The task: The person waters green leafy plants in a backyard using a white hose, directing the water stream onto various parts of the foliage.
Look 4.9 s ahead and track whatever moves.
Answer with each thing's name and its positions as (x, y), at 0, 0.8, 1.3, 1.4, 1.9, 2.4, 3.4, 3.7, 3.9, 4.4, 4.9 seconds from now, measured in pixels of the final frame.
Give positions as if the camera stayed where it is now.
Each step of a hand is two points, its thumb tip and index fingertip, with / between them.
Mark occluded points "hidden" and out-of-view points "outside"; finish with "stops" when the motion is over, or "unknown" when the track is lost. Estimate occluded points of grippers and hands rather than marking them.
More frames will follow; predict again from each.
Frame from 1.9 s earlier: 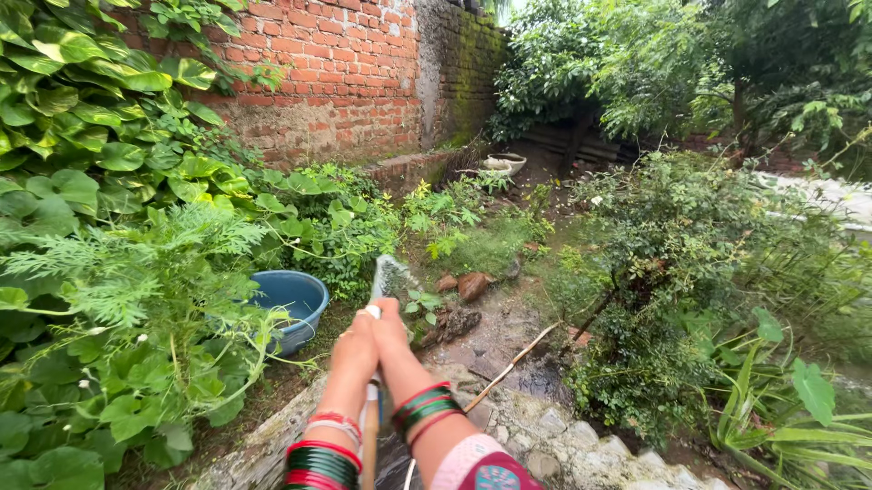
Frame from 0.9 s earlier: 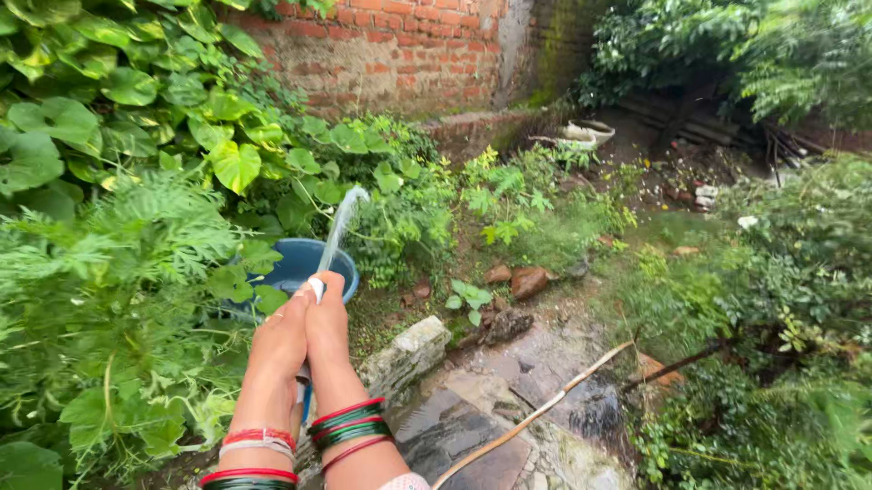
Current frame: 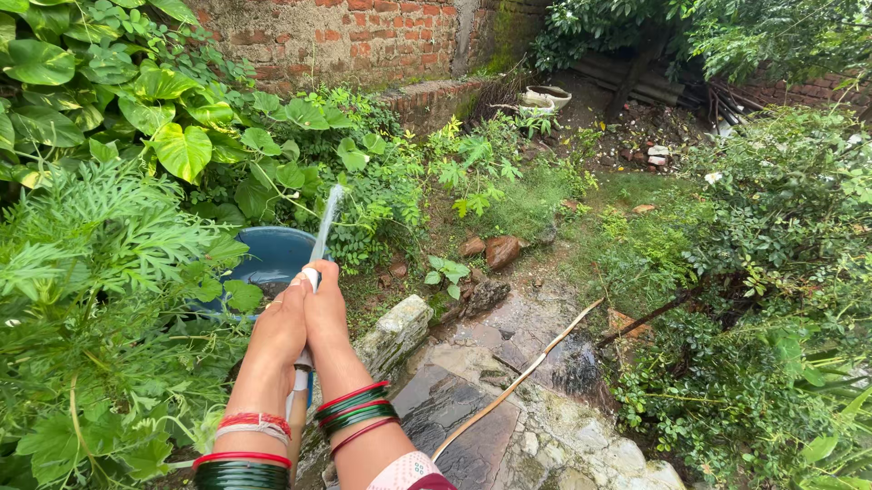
white garden hose: (302, 365) (310, 370) (312, 370) (312, 370) (310, 365) (309, 363) (309, 368) (315, 366) (320, 367) (353, 379) (393, 394)
left hand: (298, 281)/(313, 284) (303, 282)/(319, 286) (305, 283)/(317, 285) (305, 282)/(315, 285) (300, 278)/(314, 282) (296, 279)/(306, 279) (298, 280)/(308, 280) (306, 275)/(318, 276) (314, 276)/(328, 278) (353, 291)/(363, 288) (400, 307)/(407, 305)
right hand: (303, 279)/(310, 270) (308, 281)/(313, 271) (309, 280)/(316, 272) (308, 281)/(314, 272) (303, 278)/(309, 269) (298, 277)/(304, 268) (301, 278)/(306, 269) (309, 272)/(314, 263) (318, 274)/(325, 265) (359, 284)/(367, 275) (405, 296)/(411, 289)

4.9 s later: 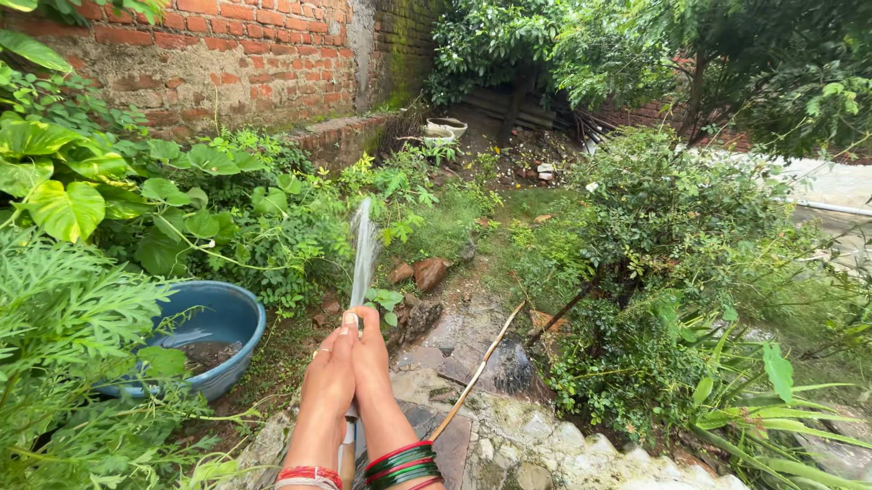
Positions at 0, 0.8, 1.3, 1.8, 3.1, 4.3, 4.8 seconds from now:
white garden hose: (349, 421) (353, 416) (355, 410) (360, 405) (333, 408) (332, 405) (328, 398)
left hand: (346, 331)/(351, 329) (346, 330)/(353, 328) (350, 326)/(355, 325) (355, 319)/(358, 318) (325, 321)/(330, 323) (322, 317)/(326, 318) (278, 329)/(288, 349)
right hand: (347, 321)/(351, 314) (347, 321)/(345, 318) (350, 318)/(348, 315) (356, 313)/(353, 309) (326, 314)/(322, 312) (321, 310)/(317, 306) (330, 302)/(323, 297)

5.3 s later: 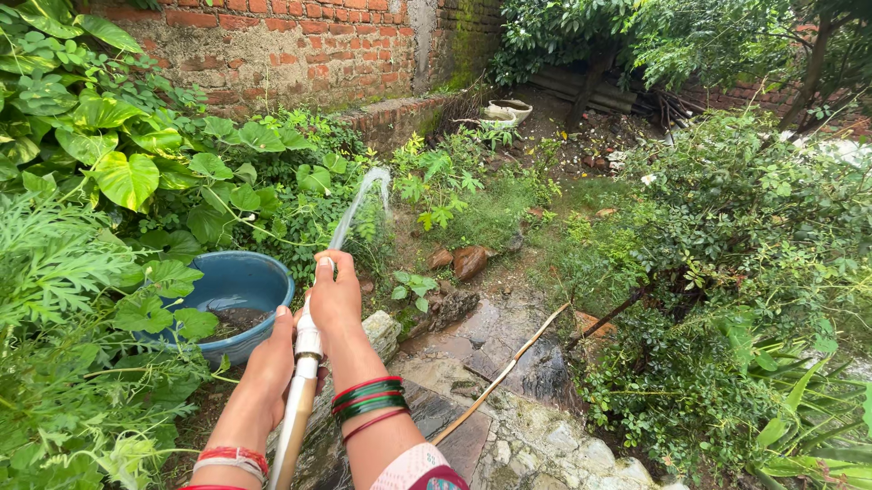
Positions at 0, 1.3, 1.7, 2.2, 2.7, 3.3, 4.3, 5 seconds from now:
white garden hose: (308, 357) outside outside outside outside outside outside outside
left hand: (284, 310)/(320, 332) outside outside outside outside outside outside outside
right hand: (323, 262)/(317, 258) outside outside outside outside outside outside outside

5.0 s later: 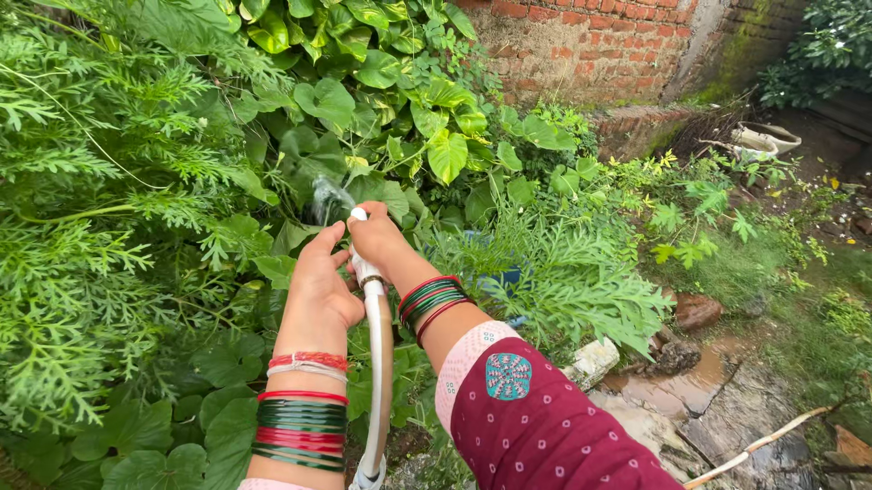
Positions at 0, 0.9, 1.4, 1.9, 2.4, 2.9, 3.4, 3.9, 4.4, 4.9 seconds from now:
white garden hose: (371, 282) (362, 292) (336, 301) (330, 301) (332, 310) (329, 306) (327, 310) (329, 314) (330, 315) (347, 326)
left hand: (339, 223)/(353, 243) (331, 237)/(343, 246) (307, 245)/(326, 258) (334, 215)/(348, 233) (333, 227)/(347, 244) (329, 223)/(344, 239) (325, 223)/(339, 241) (325, 227)/(341, 244) (324, 231)/(337, 247) (341, 238)/(355, 249)
right hand: (351, 219)/(359, 211) (341, 227)/(350, 216) (326, 223)/(339, 210) (309, 233)/(330, 216) (313, 244)/(335, 226) (310, 240)/(330, 222) (306, 241)/(328, 223) (307, 246)/(328, 224) (310, 247)/(329, 228) (330, 251)/(340, 230)

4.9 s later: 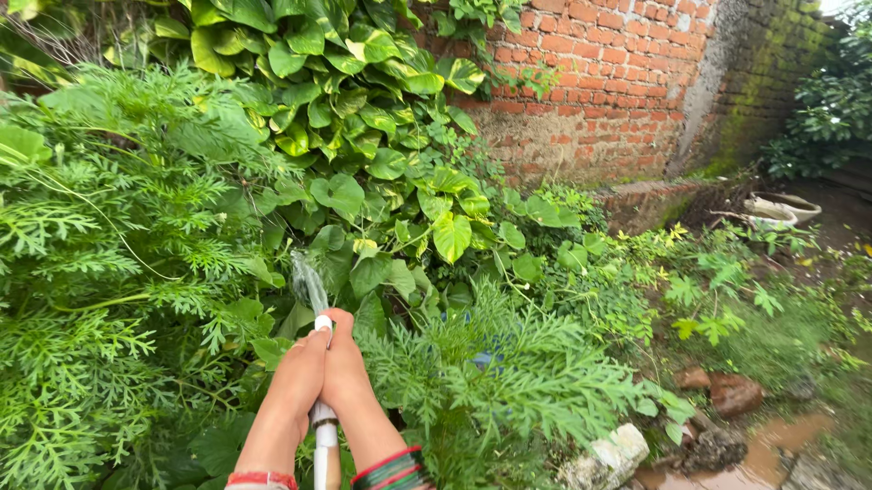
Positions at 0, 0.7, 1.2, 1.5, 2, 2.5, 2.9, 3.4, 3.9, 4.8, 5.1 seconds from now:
white garden hose: (324, 422) (365, 471) (299, 481) (261, 476) (248, 466) (261, 464) (262, 466) (254, 469) (249, 453) (231, 472) (227, 474)
left hand: (320, 328)/(337, 338) (366, 366)/(381, 375) (295, 366)/(315, 372) (249, 359)/(274, 367) (230, 352)/(257, 351) (238, 351)/(263, 353) (238, 355)/(265, 359) (225, 359)/(253, 363) (218, 348)/(252, 356) (185, 371)/(226, 377) (182, 373)/(222, 381)
right hand: (312, 341)/(324, 318) (367, 362)/(359, 345) (286, 377)/(311, 342) (244, 369)/(267, 335) (226, 364)/(246, 327) (240, 358)/(254, 328) (237, 363)/(254, 332) (224, 367)/(241, 335) (207, 362)/(228, 324) (171, 389)/(208, 343) (173, 381)/(204, 344)

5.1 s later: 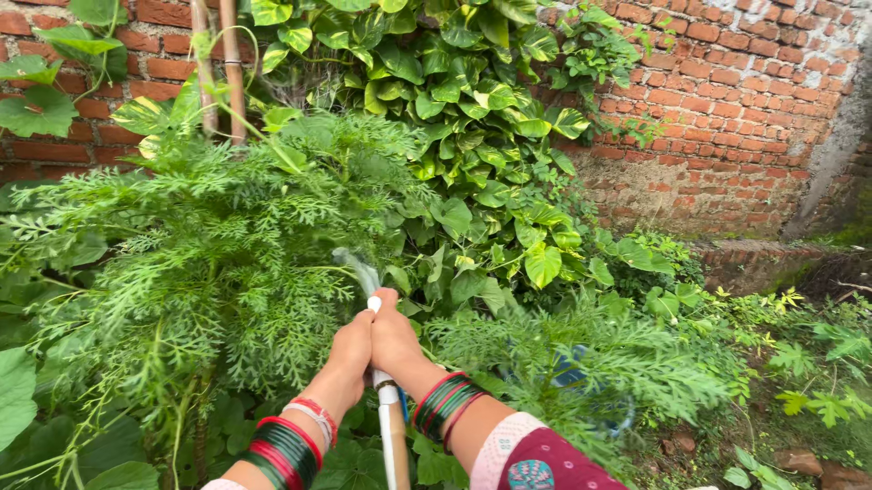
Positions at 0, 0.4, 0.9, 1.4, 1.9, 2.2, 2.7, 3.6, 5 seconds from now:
white garden hose: (386, 385) (379, 394) (380, 409) (387, 397) (372, 397) (362, 397) (353, 400) (348, 407) (439, 413)
left hand: (368, 313)/(386, 326) (371, 314)/(384, 327) (364, 326)/(379, 338) (373, 319)/(387, 330) (362, 317)/(377, 327) (350, 319)/(365, 326) (339, 321)/(354, 330) (326, 326)/(345, 332) (425, 337)/(440, 347)
right hand: (364, 316)/(380, 298) (364, 322)/(381, 305) (363, 335)/(379, 313) (366, 329)/(388, 305) (360, 331)/(382, 307) (349, 331)/(370, 304) (336, 334)/(360, 308) (324, 340)/(346, 311) (422, 342)/(441, 326)

